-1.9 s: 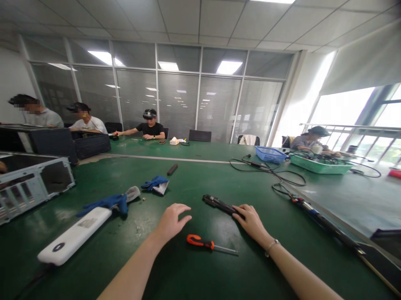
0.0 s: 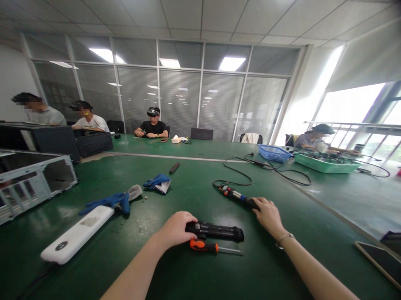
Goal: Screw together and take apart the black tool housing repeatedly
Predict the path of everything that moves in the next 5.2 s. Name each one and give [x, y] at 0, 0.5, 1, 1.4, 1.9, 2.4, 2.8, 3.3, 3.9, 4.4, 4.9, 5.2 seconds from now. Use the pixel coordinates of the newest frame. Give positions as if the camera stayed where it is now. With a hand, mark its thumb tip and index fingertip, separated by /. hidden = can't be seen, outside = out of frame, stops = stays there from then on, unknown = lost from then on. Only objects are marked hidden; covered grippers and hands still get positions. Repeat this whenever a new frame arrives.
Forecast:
black plastic housing cover: [215, 231] [213, 232] [214, 229] [206, 210] stops
corded black electric screwdriver body: [246, 201] [215, 210] [215, 213] [215, 213] [208, 213] [211, 212] [210, 213] [209, 213] [206, 215] stops
left hand: [196, 239]/[199, 225] [196, 241]/[199, 226] [198, 239]/[200, 222] [192, 217]/[197, 205] [193, 216]/[196, 203] [188, 209]/[193, 203] [188, 209]/[193, 203] [188, 209]/[194, 203] [189, 212]/[195, 204] stops
right hand: [256, 209]/[251, 200] [227, 216]/[217, 205] [227, 215]/[225, 211] [223, 216]/[215, 206] [222, 213]/[213, 203] stops

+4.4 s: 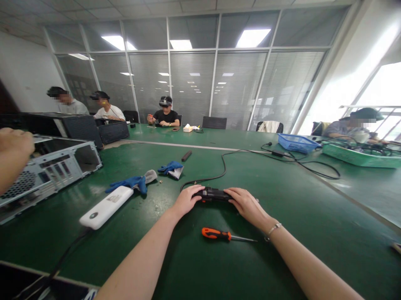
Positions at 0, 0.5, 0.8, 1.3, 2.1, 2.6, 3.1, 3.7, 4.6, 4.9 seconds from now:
black plastic housing cover: [215, 193] [215, 194] [215, 194] [222, 205] [222, 206] [218, 204] stops
corded black electric screwdriver body: [217, 199] [218, 198] [219, 200] [227, 210] [227, 211] [235, 210] [246, 211] [252, 210] stops
orange-handled screwdriver: [224, 235] [224, 235] [224, 235] [224, 235] [232, 187] [226, 204] [221, 214] [222, 205] [224, 208] [227, 205]
left hand: [200, 197]/[207, 189] [202, 199]/[208, 188] [202, 199]/[208, 188] [208, 213]/[213, 198] [213, 214]/[216, 200] stops
right hand: [231, 200]/[223, 191] [231, 201]/[224, 192] [231, 201]/[224, 192] [239, 213]/[231, 202] [230, 195]/[231, 176] [226, 209]/[225, 194] [221, 215]/[214, 206] [224, 212]/[220, 198] [223, 211]/[222, 199] [225, 211]/[226, 196]

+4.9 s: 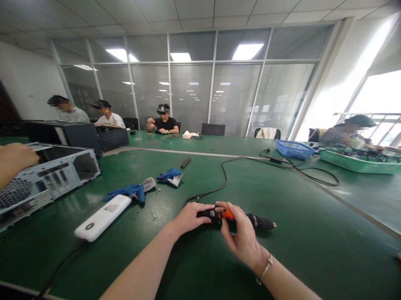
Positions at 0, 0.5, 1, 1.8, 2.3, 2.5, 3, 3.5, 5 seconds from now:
corded black electric screwdriver body: [252, 222] [253, 222] [257, 223] [232, 221] [230, 222] [228, 221] [228, 221] [228, 220] [224, 221]
orange-handled screwdriver: [227, 214] [225, 216] [225, 213] [235, 198] [230, 193] [225, 191] [226, 190] [225, 188] [223, 193]
right hand: [226, 221]/[225, 205] [224, 221]/[225, 206] [224, 217]/[225, 202] [235, 205]/[248, 188] [228, 196]/[235, 178] [222, 195]/[226, 177] [222, 194]/[227, 176] [224, 195]/[228, 177] [223, 199]/[225, 180]

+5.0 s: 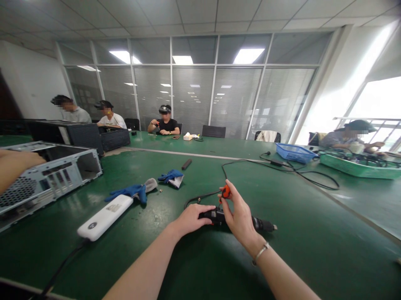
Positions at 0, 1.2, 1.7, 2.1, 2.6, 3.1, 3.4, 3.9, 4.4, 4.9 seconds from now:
black plastic housing cover: [221, 215] [233, 218] [233, 218] [233, 217] [232, 217] [234, 218] [232, 217] [233, 218] [233, 217] [243, 219]
corded black electric screwdriver body: [225, 222] [238, 224] [238, 223] [238, 223] [236, 223] [238, 223] [237, 222] [238, 223] [238, 223] [248, 224]
orange-handled screwdriver: [224, 194] [201, 204] [202, 200] [201, 202] [197, 204] [202, 206] [201, 203] [201, 204] [200, 207] [210, 214]
left hand: [212, 224]/[217, 208] [203, 216]/[206, 214] [204, 217]/[205, 214] [203, 217]/[205, 214] [203, 216]/[207, 212] [202, 216]/[205, 214] [202, 216]/[205, 214] [202, 217]/[205, 214] [202, 215]/[207, 213] [204, 218]/[206, 214]
right hand: [225, 200]/[227, 181] [201, 206]/[196, 193] [206, 205]/[198, 190] [205, 208]/[197, 192] [204, 211]/[196, 195] [203, 210]/[198, 194] [204, 211]/[200, 193] [203, 210]/[200, 193] [203, 210]/[196, 193] [208, 221]/[204, 197]

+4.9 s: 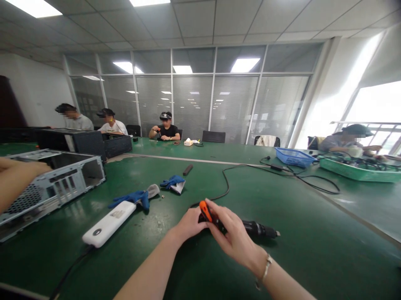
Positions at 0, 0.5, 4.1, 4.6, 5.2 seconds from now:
black plastic housing cover: [246, 225] [228, 220] hidden [315, 214] [242, 208]
corded black electric screwdriver body: [251, 229] [240, 224] hidden [368, 240] [368, 240]
orange-handled screwdriver: [213, 218] [220, 259] [232, 263] stops
left hand: [207, 224]/[209, 220] [210, 226]/[210, 215] [210, 226]/[212, 225] [209, 226]/[211, 225] [210, 225]/[211, 210]
right hand: [211, 226]/[207, 202] [232, 274]/[213, 253] unknown

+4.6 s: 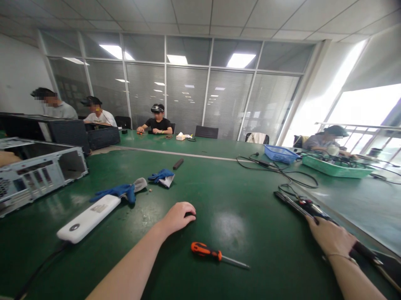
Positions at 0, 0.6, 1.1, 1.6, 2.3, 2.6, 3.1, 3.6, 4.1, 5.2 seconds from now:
black plastic housing cover: [294, 206] [229, 202] [211, 222] [212, 223] [213, 224] [212, 225] [209, 213] [207, 204] [207, 203] [208, 207]
corded black electric screwdriver body: [340, 231] [340, 231] [340, 231] [282, 215] [232, 201] [216, 208] [211, 205] [209, 209] stops
left hand: [195, 219]/[197, 218] [196, 218]/[198, 203] [197, 232]/[200, 217] [197, 233]/[200, 217] [197, 233]/[200, 217] [197, 237]/[200, 220] [195, 218]/[200, 206] [196, 212]/[200, 200] [190, 209]/[199, 198] [195, 219]/[199, 201]
right hand: [307, 217]/[312, 220] [244, 211]/[242, 205] [236, 215]/[233, 210] unknown

